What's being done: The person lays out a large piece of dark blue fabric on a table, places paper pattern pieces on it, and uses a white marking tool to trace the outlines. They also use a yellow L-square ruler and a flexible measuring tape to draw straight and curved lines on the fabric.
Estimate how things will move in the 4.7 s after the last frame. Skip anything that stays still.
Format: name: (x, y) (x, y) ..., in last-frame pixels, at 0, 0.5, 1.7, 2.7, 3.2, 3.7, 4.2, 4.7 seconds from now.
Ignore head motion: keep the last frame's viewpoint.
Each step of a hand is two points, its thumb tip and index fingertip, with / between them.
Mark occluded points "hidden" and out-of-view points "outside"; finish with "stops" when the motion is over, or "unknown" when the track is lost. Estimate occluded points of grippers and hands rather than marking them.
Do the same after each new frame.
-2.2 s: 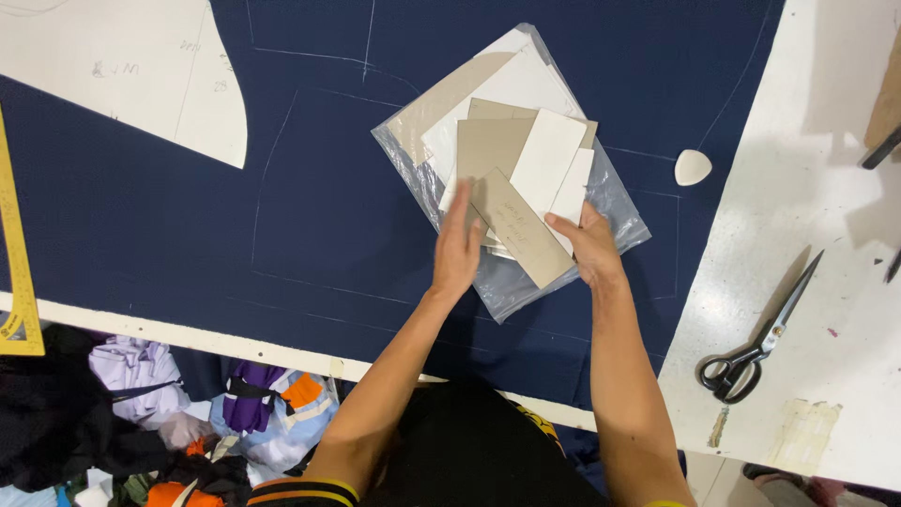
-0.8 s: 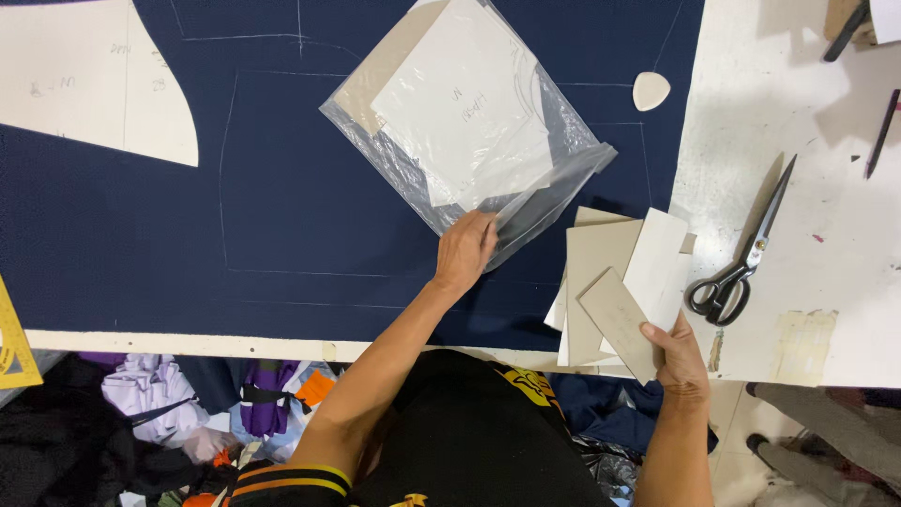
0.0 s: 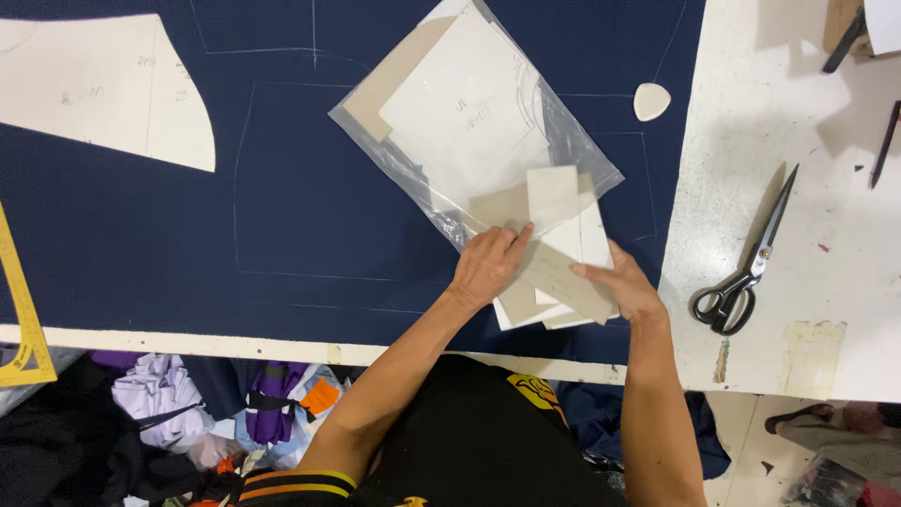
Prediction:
stack of small cardboard pattern pieces: (546, 251) (526, 184) (465, 67) outside outside outside hidden hidden
clear plastic bag of patterns: (474, 138) (456, 107) (497, 79) outside outside outside hidden hidden
white tailor's chalk: (650, 101) (650, 101) (650, 101) (653, 74) (705, 61) hidden hidden hidden
large dark blue fabric: (275, 204) (275, 204) (275, 204) (275, 204) (275, 204) (275, 204) (293, 136) (334, 137)
left hand: (514, 249)/(529, 224) (471, 248)/(481, 215) (432, 85)/(429, 76) (386, 235)/(341, 205) (399, 275)/(368, 242) (402, 270)/(370, 236) (402, 287)/(372, 251) (411, 304)/(388, 264)
right hand: (575, 266)/(581, 237) (557, 200)/(560, 174) (589, 100)/(585, 88) (624, 74)/(646, 45) (707, 47)/(702, 35) (650, 87)/(692, 80) (662, 94)/(681, 100) (727, 172)/(786, 174)

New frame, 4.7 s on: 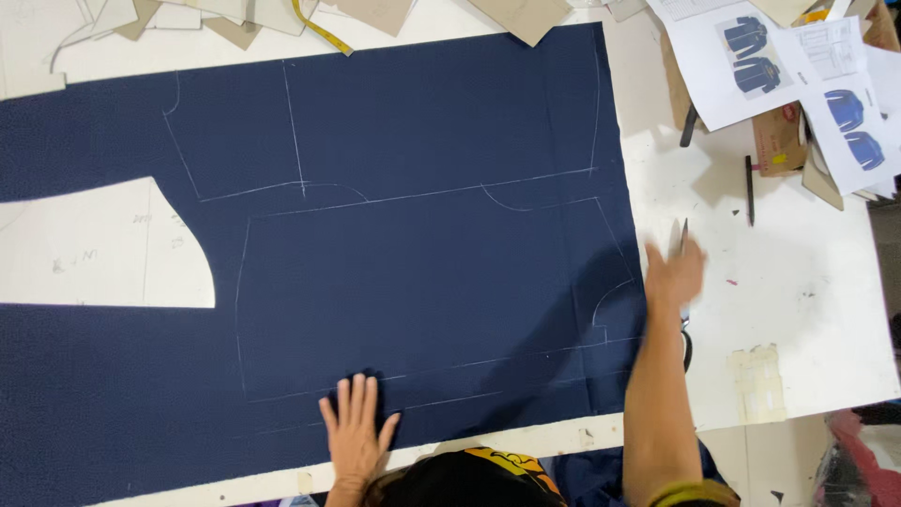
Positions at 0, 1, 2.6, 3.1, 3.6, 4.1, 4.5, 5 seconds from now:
large dark blue fabric: (296, 261) (296, 261) (188, 260) (197, 293) (124, 304) (16, 320) (80, 317) outside
yellow L-square ruler: outside outside outside outside outside outside outside (53, 223)
left hand: (395, 416)/(366, 380) (105, 476)/(48, 474) outside outside unknown
right hand: (644, 240)/(688, 234) (537, 273)/(555, 267) (124, 328)/(156, 307) outside outside (8, 405)/(23, 367) outside (58, 283)/(56, 248)

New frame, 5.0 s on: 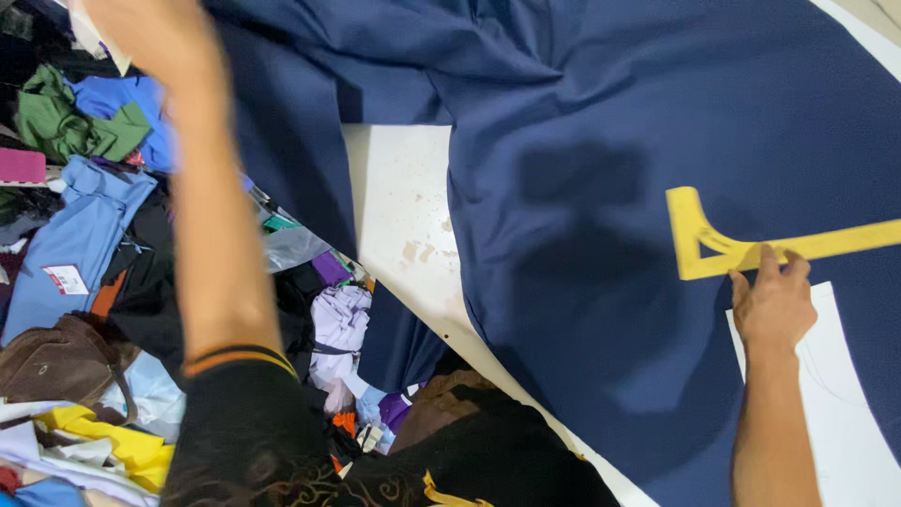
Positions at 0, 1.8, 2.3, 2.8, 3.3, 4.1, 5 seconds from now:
large dark blue fabric: (591, 197) (591, 229) (595, 239) (600, 250) (566, 258) (569, 275) (620, 266)
yellow L-square ruler: (802, 246) (825, 268) stops
left hand: outside/(132, 3) (493, 79)/(484, 11) unknown
right hand: (723, 272)/(757, 249) (538, 406)/(579, 376) (535, 410)/(574, 377) (526, 413)/(563, 377) (531, 407)/(572, 370) (511, 429)/(528, 393) (654, 433)/(693, 425)

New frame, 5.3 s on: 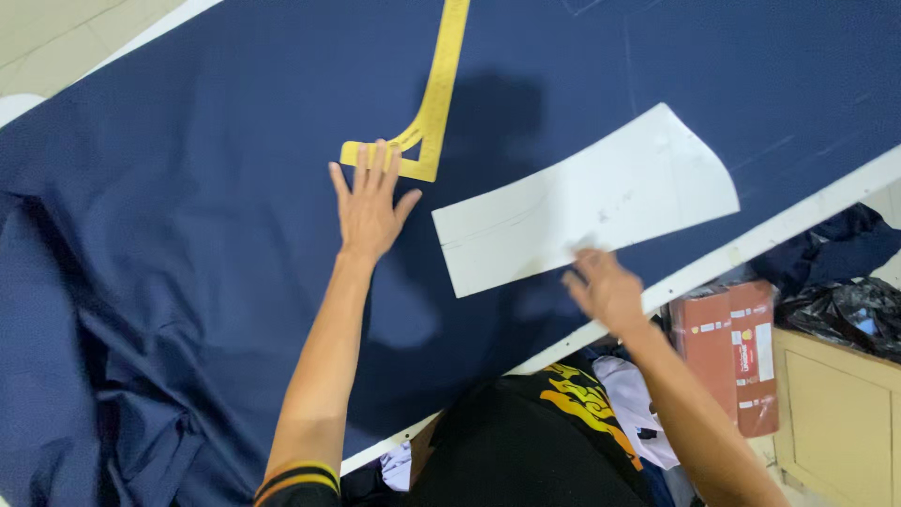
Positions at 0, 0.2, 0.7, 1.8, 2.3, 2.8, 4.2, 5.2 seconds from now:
yellow L-square ruler: (442, 77) (395, 71) (418, 70) stops
large white sleeve pattern piece: (591, 200) (589, 200) (577, 200) (630, 173) (525, 243) (500, 246) (504, 242) (524, 230)
left hand: (409, 191)/(383, 146) (375, 164)/(336, 127) (466, 313)/(440, 281) (363, 378)/(328, 372) (384, 332)/(383, 321) (380, 343)/(370, 338) (382, 345)/(372, 344) (370, 346)/(353, 352)
right hand: (571, 281)/(578, 252) (644, 212)/(673, 185) (604, 177)/(598, 117) (686, 145)/(693, 133) (598, 290)/(602, 272) (621, 223)/(630, 189) (615, 212)/(622, 169) (624, 199)/(626, 155)

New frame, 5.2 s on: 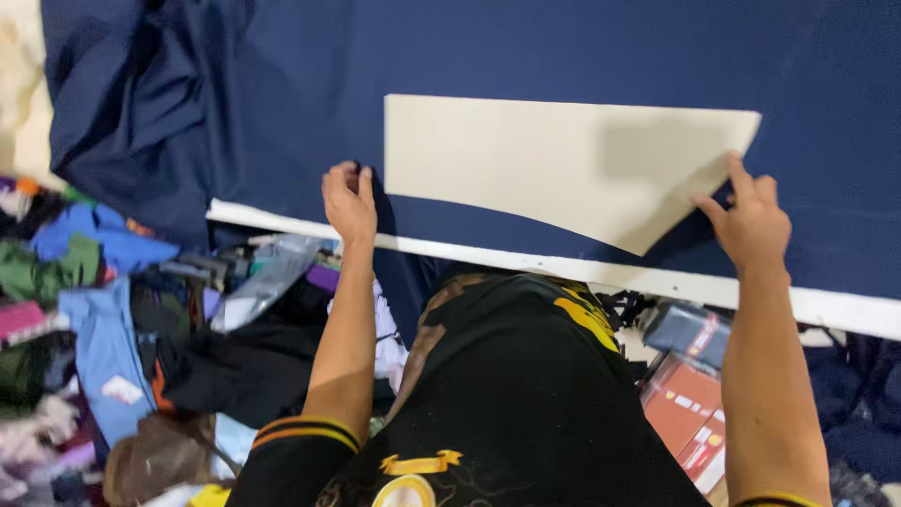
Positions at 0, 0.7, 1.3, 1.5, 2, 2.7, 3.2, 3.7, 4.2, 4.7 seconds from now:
yellow L-square ruler: outside outside outside outside outside outside (371, 95) (382, 99) stops
large white sleeve pattern piece: (570, 162) (584, 160) (559, 178) (549, 186) (555, 189) (577, 181) (592, 159) (594, 148) stops
left hand: (367, 173)/(351, 168) (340, 140)/(300, 120) (415, 103)/(399, 51) (408, 104)/(390, 55) outside (369, 64)/(363, 21) (370, 168)/(362, 133) (386, 172)/(382, 130) (388, 181)/(382, 131) (389, 183)/(384, 132)
right hand: (692, 201)/(731, 157) (708, 205)/(754, 158) (696, 220)/(741, 173) (690, 222)/(735, 177) (690, 220)/(734, 178) (696, 216)/(741, 171) (710, 207)/(758, 166) (713, 202)/(759, 156) stops

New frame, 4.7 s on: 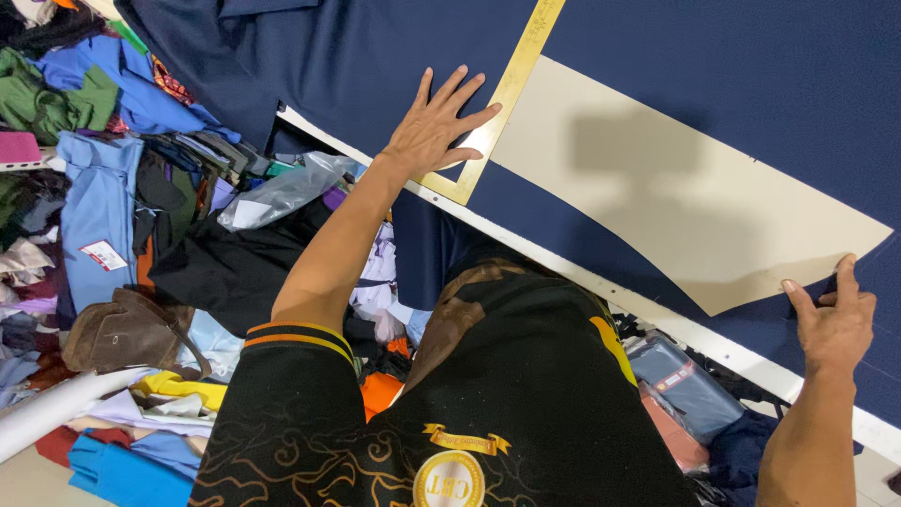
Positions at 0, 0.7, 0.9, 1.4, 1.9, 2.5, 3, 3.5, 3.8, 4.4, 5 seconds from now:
yellow L-square ruler: (518, 70) (512, 93) stops
large white sleeve pattern piece: (686, 187) (679, 179) (677, 178) (682, 180) (678, 198) (666, 210) (653, 198) (655, 201) (657, 202) (689, 187) (697, 188)
left hand: (484, 161)/(500, 106) (589, 196)/(585, 148) (590, 200)/(586, 147) (588, 198)/(583, 147) (580, 207)/(575, 156) (569, 208)/(562, 159) (582, 227)/(579, 194) (635, 308)/(649, 301) (644, 310)/(650, 305) (585, 188)/(572, 141) (592, 193)/(577, 143)
right hand: (781, 289)/(846, 265) (788, 287)/(852, 262) (785, 284)/(851, 261) (780, 282)/(847, 258) (778, 296)/(844, 269) (765, 295)/(833, 273) (761, 291)/(829, 270) (757, 289)/(825, 269) (759, 289)/(827, 267) (784, 284)/(844, 261) (796, 287)/(861, 263)

